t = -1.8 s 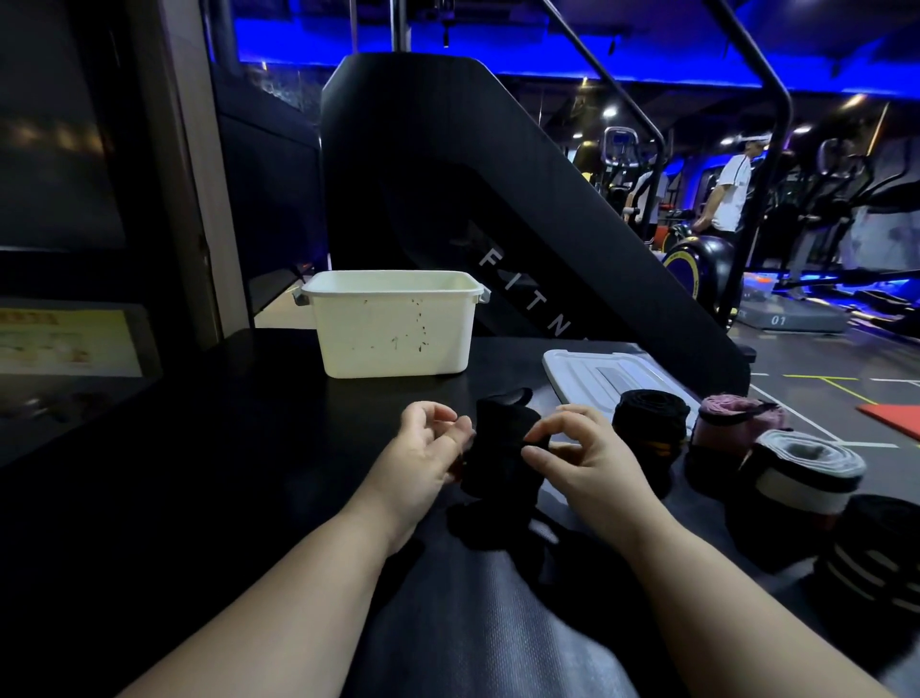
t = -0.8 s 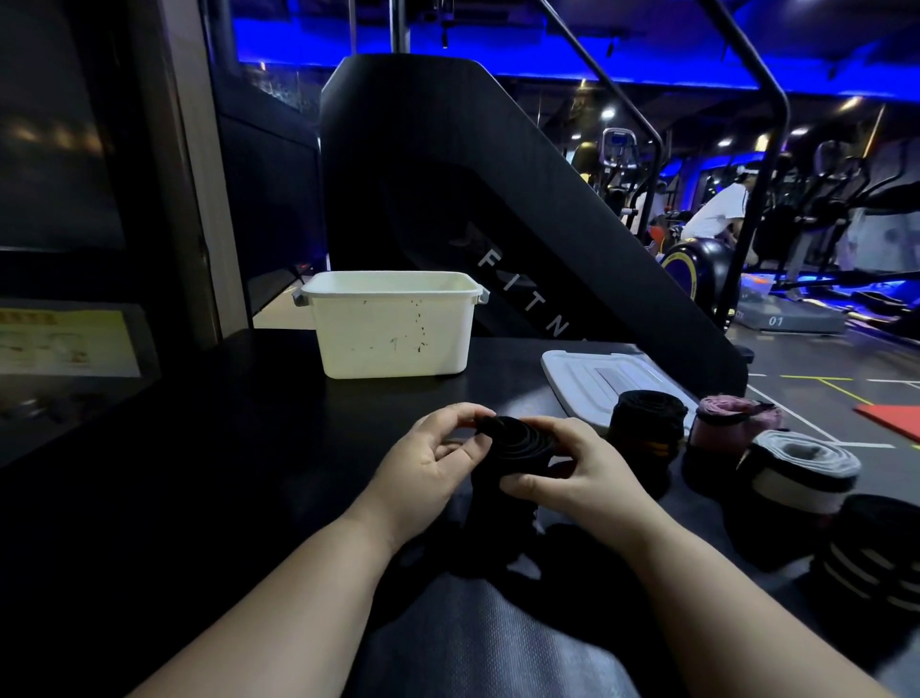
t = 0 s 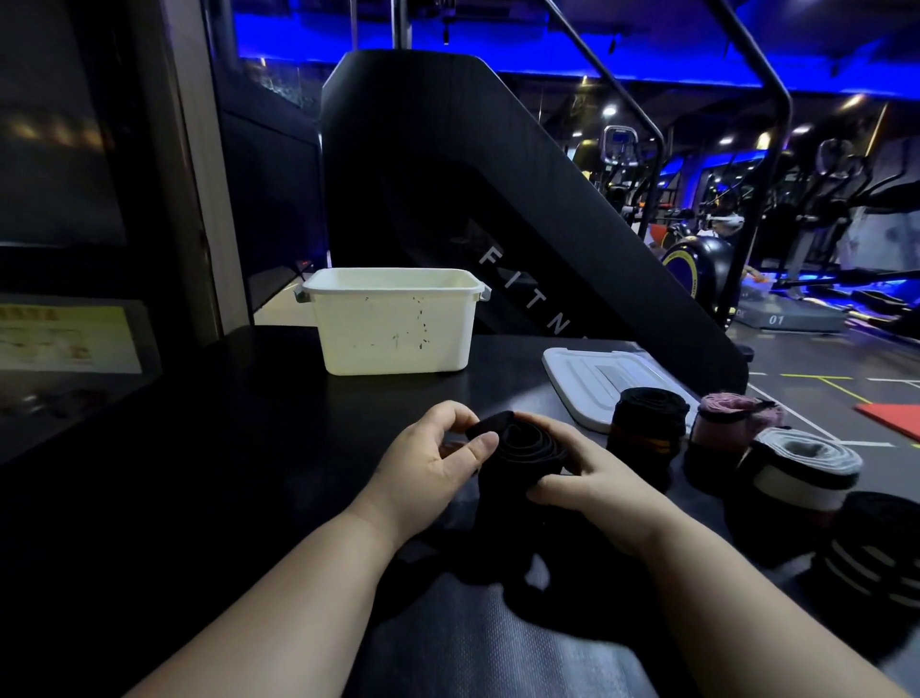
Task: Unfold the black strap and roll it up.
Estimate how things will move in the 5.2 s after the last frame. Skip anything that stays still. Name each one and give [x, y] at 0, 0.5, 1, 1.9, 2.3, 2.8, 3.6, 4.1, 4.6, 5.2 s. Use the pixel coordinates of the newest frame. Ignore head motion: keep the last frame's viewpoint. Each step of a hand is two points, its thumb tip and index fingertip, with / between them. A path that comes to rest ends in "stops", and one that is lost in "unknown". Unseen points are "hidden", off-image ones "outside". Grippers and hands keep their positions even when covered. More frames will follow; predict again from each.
left hand: [498, 437]/[485, 435] [510, 473]/[491, 445] [490, 457]/[483, 434] [484, 454]/[481, 446] [491, 453]/[489, 438] [490, 456]/[484, 442] [478, 446]/[478, 463] [494, 456]/[477, 459] [487, 446]/[468, 470] [489, 454]/[464, 467]
right hand: [532, 498]/[507, 425] [507, 506]/[532, 430] [512, 513]/[504, 427] [508, 512]/[502, 419] [513, 517]/[507, 426] [511, 515]/[507, 439] [499, 491]/[512, 439] [496, 495]/[517, 444] [511, 482]/[508, 422] [496, 466]/[512, 434]

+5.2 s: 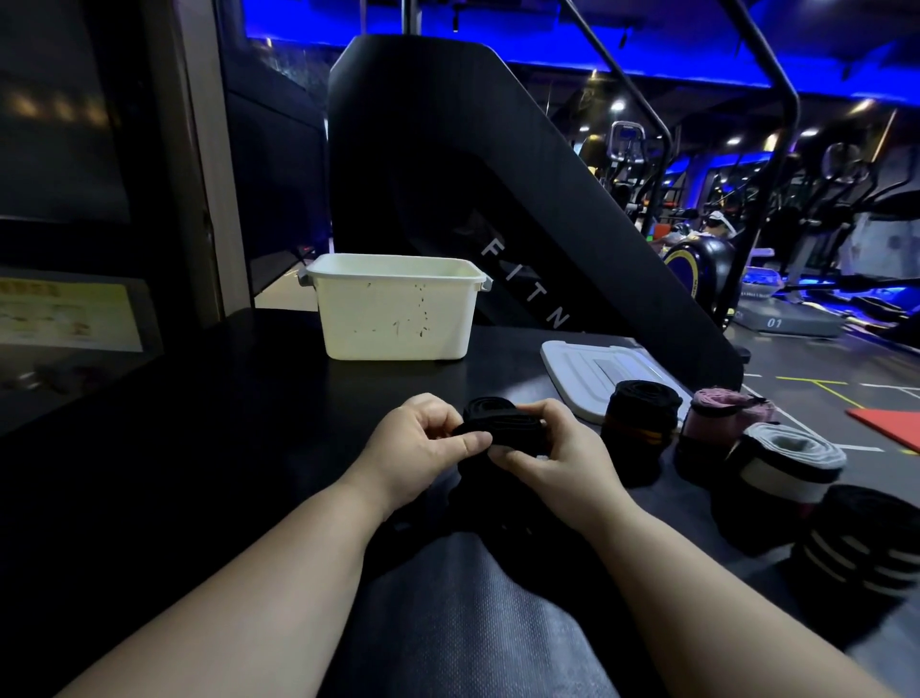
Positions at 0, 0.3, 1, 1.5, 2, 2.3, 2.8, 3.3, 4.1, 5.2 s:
plain black rolled strap: [500, 443] [488, 448] [497, 447] [502, 446] [505, 446] [510, 440] [500, 442] [501, 437] [558, 476] [662, 461]
left hand: [485, 438]/[461, 449] [472, 426]/[463, 432] [475, 435]/[470, 430] [488, 443]/[472, 439] [490, 441]/[480, 452] [497, 435]/[494, 469] [487, 439]/[474, 457] [490, 438]/[460, 393] [535, 506]/[534, 418] [664, 460]/[662, 426]
right hand: [491, 451]/[508, 419] [509, 455]/[514, 432] [506, 454]/[499, 413] [504, 441]/[507, 409] [508, 439]/[511, 410] [514, 438]/[516, 409] [503, 444]/[505, 408] [508, 454]/[506, 402] [567, 490]/[556, 440] [682, 469]/[680, 445]

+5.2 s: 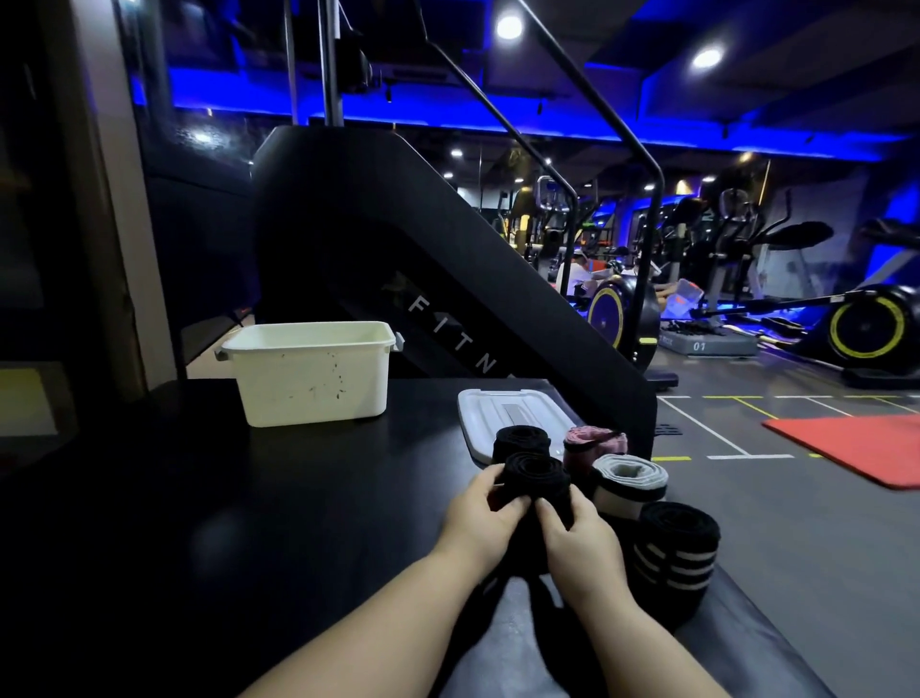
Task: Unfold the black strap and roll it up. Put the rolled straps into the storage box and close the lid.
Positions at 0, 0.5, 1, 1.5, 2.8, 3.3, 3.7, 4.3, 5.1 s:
white plastic storage box: [310, 373] [310, 373] [310, 373] [310, 373] [277, 435] [250, 466] [273, 463] [282, 410] [293, 416]
left hand: [525, 496]/[523, 467] [440, 470]/[432, 469] [306, 417]/[305, 426] [295, 338]/[286, 322] [252, 402]/[248, 407] [168, 382]/[176, 370] [119, 426]/[111, 413] [143, 423]/[132, 399] [219, 458]/[139, 439]
right hand: [539, 503]/[541, 481] [457, 495]/[464, 494] [348, 407]/[353, 414] [333, 347]/[344, 331] [303, 392]/[320, 403] [295, 399]/[318, 401] [359, 391]/[391, 390] [346, 375]/[410, 352] [340, 447]/[428, 382]

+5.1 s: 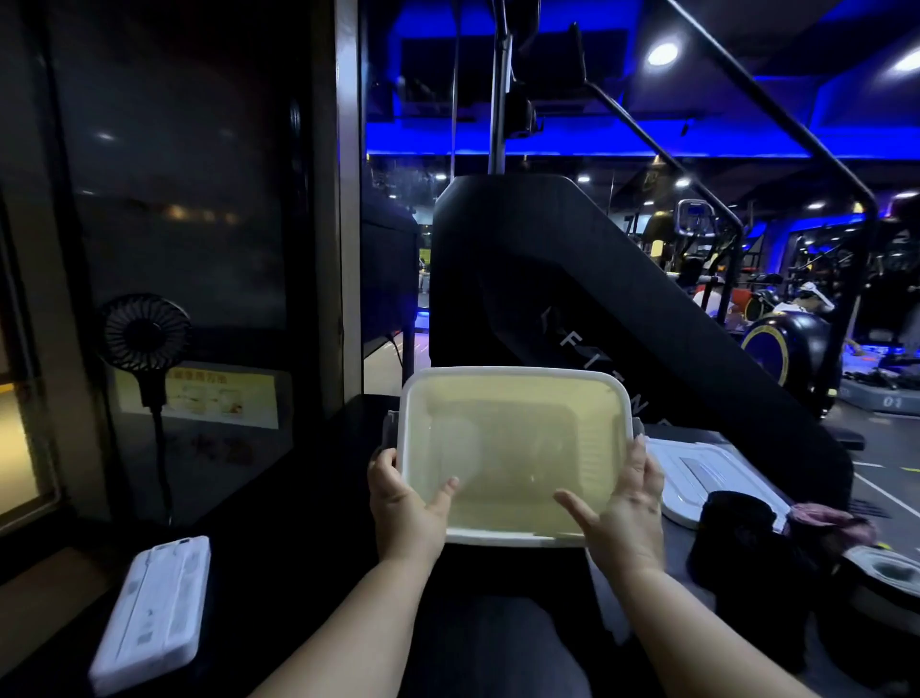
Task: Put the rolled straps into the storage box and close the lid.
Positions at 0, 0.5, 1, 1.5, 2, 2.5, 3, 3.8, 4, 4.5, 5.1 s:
plain black rolled strap: [765, 583] [765, 583] [765, 583] [765, 583] [788, 583] [763, 599] [726, 608] [571, 516] [548, 507] [545, 485] [552, 475]
left hand: [453, 483]/[391, 457] [468, 505]/[393, 472] [484, 516]/[409, 481] [687, 579]/[649, 555] [745, 546]/[723, 537] [721, 538]/[722, 560] [702, 571]/[691, 580] [572, 530]/[549, 495] [548, 518]/[532, 499] [539, 489]/[533, 487] [548, 476]/[536, 472]
right hand: [557, 490]/[643, 437] [546, 510]/[638, 457] [575, 523]/[629, 469] [769, 602]/[769, 573] [782, 589]/[831, 567] [794, 582]/[772, 566] [749, 597]/[729, 570] [580, 530]/[583, 500] [559, 518]/[562, 498] [556, 487]/[558, 472] [564, 479]/[570, 459]

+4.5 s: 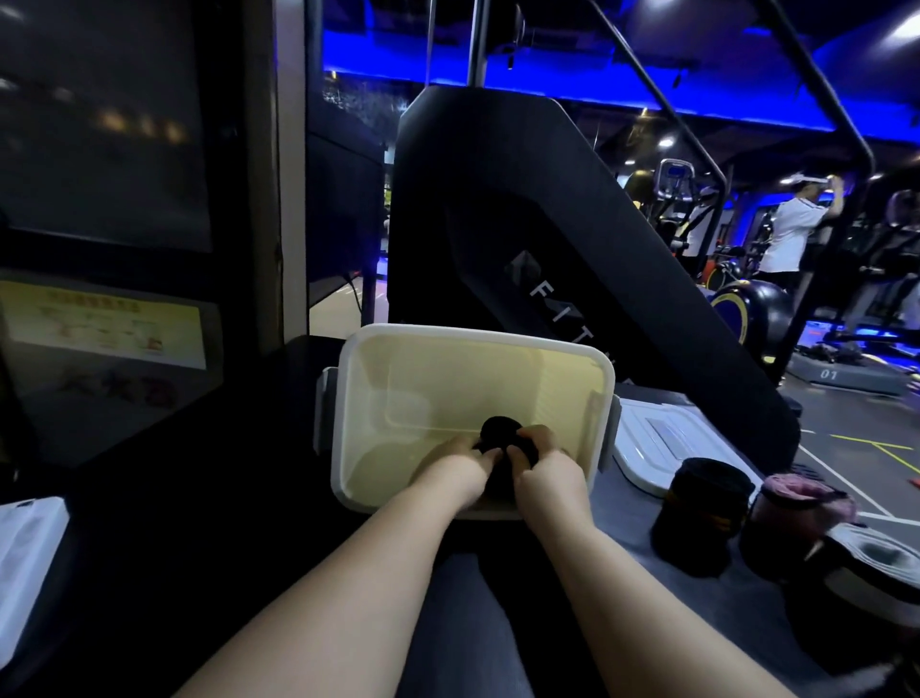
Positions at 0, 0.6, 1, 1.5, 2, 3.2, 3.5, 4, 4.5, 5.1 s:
plain black rolled strap: [502, 443] [510, 433] stops
black rolled strap with orange stripe: [707, 502] [707, 502] [707, 502] [707, 502] [707, 502] [684, 520] [661, 539] [575, 536] [462, 473] [462, 454]
left hand: [495, 448]/[488, 445] [505, 434]/[493, 429] [506, 434]/[490, 432] [508, 433]/[482, 431] [560, 452]/[538, 455] [665, 463]/[654, 493] [642, 480]/[633, 530] [550, 472]/[548, 496] [440, 448]/[437, 441] [451, 440]/[439, 427]
right hand: [514, 447]/[517, 430] [524, 438]/[532, 416] [530, 441]/[531, 420] [530, 438]/[538, 407] [660, 473]/[640, 450] [727, 488]/[698, 509] [697, 494]/[678, 510] [602, 487]/[593, 509] [470, 482]/[473, 461] [480, 460]/[496, 423]

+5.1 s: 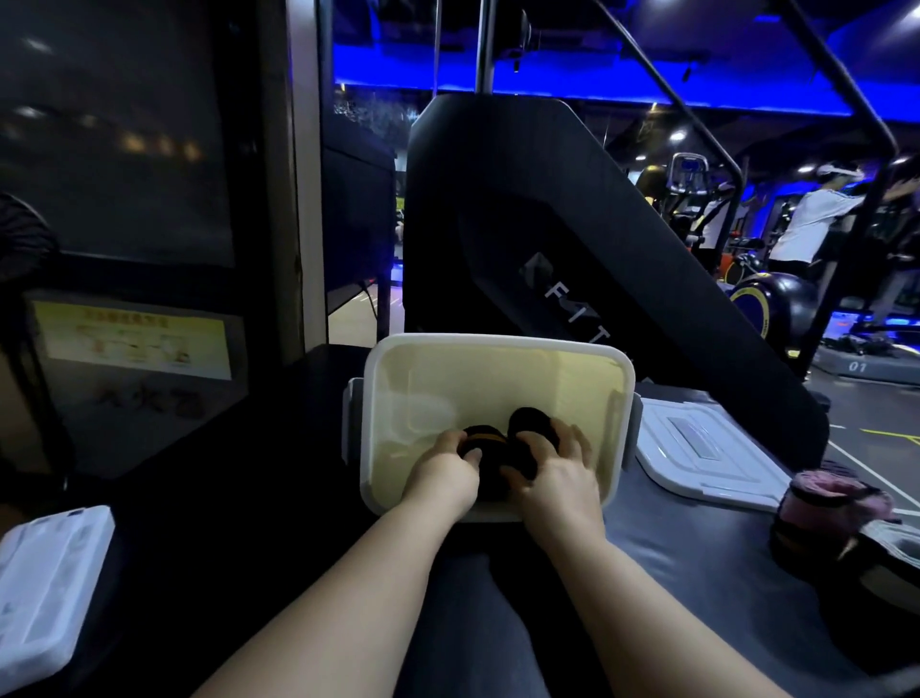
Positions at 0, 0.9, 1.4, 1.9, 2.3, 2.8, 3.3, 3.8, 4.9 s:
black rolled strap with white stripes: outside outside outside outside outside outside [906, 675] [660, 593] [453, 472]
left hand: [474, 443]/[462, 431] [478, 430]/[465, 414] [482, 434]/[469, 422] [599, 502]/[593, 509] [834, 621]/[833, 654] outside [880, 603]/[835, 635] [640, 540]/[615, 565] [434, 471]/[421, 453]
right hand: [504, 463]/[518, 426] [517, 452]/[517, 428] [528, 454]/[526, 422] [635, 537]/[615, 499] outside/[906, 653] outside outside [714, 571]/[704, 600] [472, 473]/[477, 456]

